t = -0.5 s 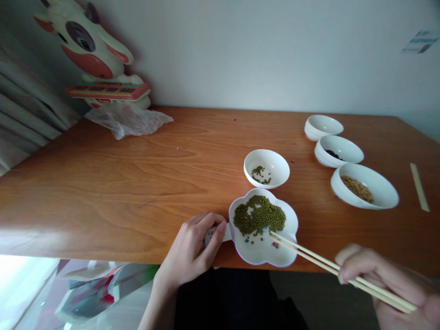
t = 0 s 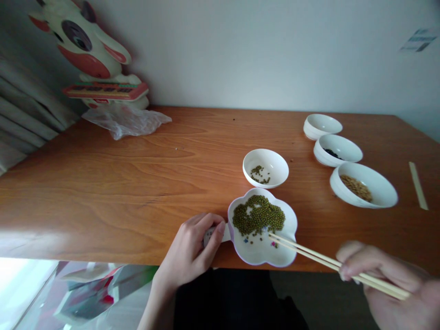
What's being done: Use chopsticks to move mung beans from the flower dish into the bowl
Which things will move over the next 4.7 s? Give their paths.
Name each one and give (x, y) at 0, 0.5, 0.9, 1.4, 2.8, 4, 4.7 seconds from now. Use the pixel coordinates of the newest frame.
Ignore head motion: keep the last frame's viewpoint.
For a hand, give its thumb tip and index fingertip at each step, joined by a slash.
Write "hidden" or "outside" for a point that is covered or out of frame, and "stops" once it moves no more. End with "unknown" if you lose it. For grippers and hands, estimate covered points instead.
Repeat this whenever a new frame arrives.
pair of wooden chopsticks: (340, 266) (344, 176) (323, 158) (297, 204) (298, 208) (313, 194) (313, 195)
left hand: (224, 228)/(224, 234) (224, 229)/(226, 233) (224, 227)/(227, 233) (223, 222)/(223, 224) (223, 225)/(221, 232) stops
right hand: outside/(350, 282) outside/(355, 173) (362, 128)/(337, 160) (328, 181)/(301, 215) (331, 186)/(291, 219) (386, 169)/(321, 201) (374, 165)/(313, 202)

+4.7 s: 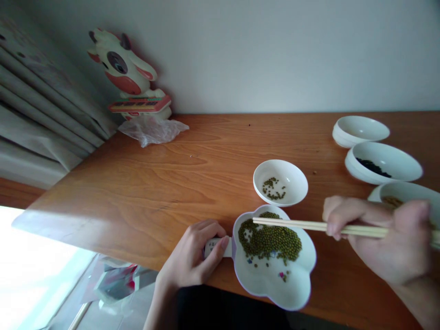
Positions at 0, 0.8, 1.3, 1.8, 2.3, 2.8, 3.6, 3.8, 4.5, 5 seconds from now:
pair of wooden chopsticks: (337, 228) (327, 244) (328, 242) (327, 240) (328, 241) (329, 235) (332, 238) (349, 215) (320, 245) (323, 258)
right hand: (439, 202)/(335, 238) (420, 238)/(322, 258) (403, 225)/(319, 254) (374, 220)/(313, 252) (367, 213)/(314, 252) (400, 208)/(320, 246) (409, 207)/(326, 248) outside/(362, 225) (424, 223)/(323, 255) (384, 233)/(321, 275)

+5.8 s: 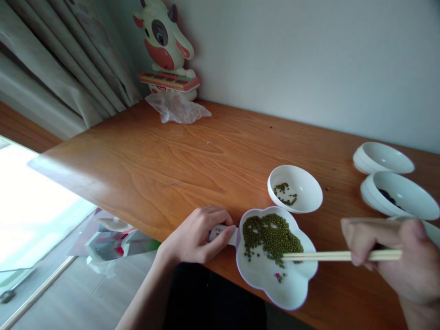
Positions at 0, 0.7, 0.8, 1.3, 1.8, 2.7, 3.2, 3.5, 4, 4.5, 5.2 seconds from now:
pair of wooden chopsticks: (354, 256) (345, 249) (335, 250) (336, 252) (331, 258) (334, 262) (329, 259) (327, 253) (327, 255) (325, 248) (337, 239)
right hand: (421, 223)/(358, 268) (378, 234)/(330, 260) (370, 240)/(322, 261) (387, 244)/(330, 270) (382, 250)/(325, 273) (381, 244)/(330, 280) (374, 243)/(326, 278) (367, 241)/(318, 268) (402, 243)/(319, 262) (376, 234)/(308, 255) (422, 223)/(344, 248)

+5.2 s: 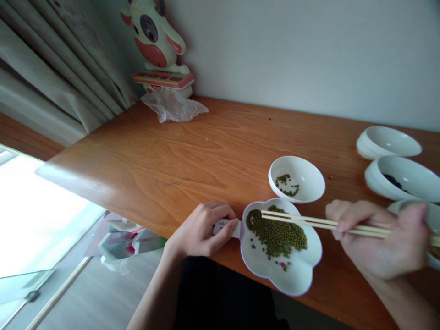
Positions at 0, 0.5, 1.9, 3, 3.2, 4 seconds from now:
pair of wooden chopsticks: (340, 226) (358, 215) (332, 240) (331, 250) (331, 248) (365, 220)
right hand: (429, 205)/(348, 235) outside/(382, 228) (409, 222)/(325, 249) (395, 247)/(325, 261) (388, 243)/(322, 260) outside/(380, 233)

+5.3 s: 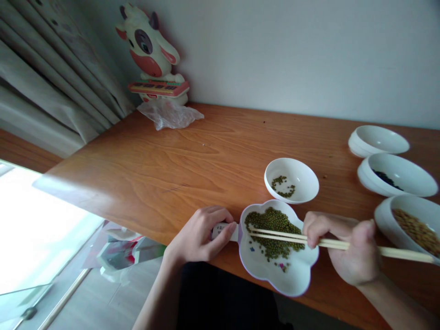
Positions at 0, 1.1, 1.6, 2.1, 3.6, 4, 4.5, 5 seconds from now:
pair of wooden chopsticks: (329, 244) (371, 206) (334, 244) (329, 246) (370, 201) (359, 212) (334, 248) (332, 247)
right hand: (376, 226)/(315, 253) outside/(398, 215) (392, 220)/(325, 257) (375, 226)/(318, 259) outside/(401, 210) outside/(387, 222) (408, 236)/(325, 259) (383, 230)/(321, 259)

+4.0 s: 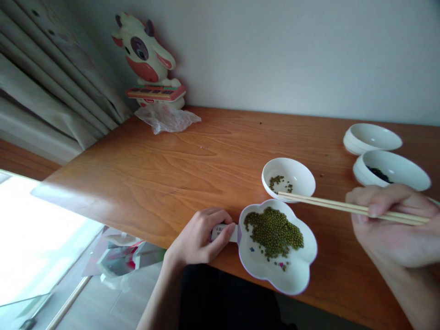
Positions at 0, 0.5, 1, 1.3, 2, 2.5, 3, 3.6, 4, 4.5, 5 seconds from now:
pair of wooden chopsticks: (354, 209) (330, 245) (328, 244) (329, 243) (366, 202) (377, 197) (345, 217) (322, 233) (324, 236) (342, 225) (368, 205)
right hand: outside/(381, 217) (399, 229)/(323, 256) (376, 225)/(319, 256) (374, 221)/(319, 256) outside/(388, 206) outside/(383, 199) (415, 190)/(341, 224) (352, 210)/(309, 245) (356, 216)/(309, 249) (405, 197)/(337, 233) outside/(393, 212)

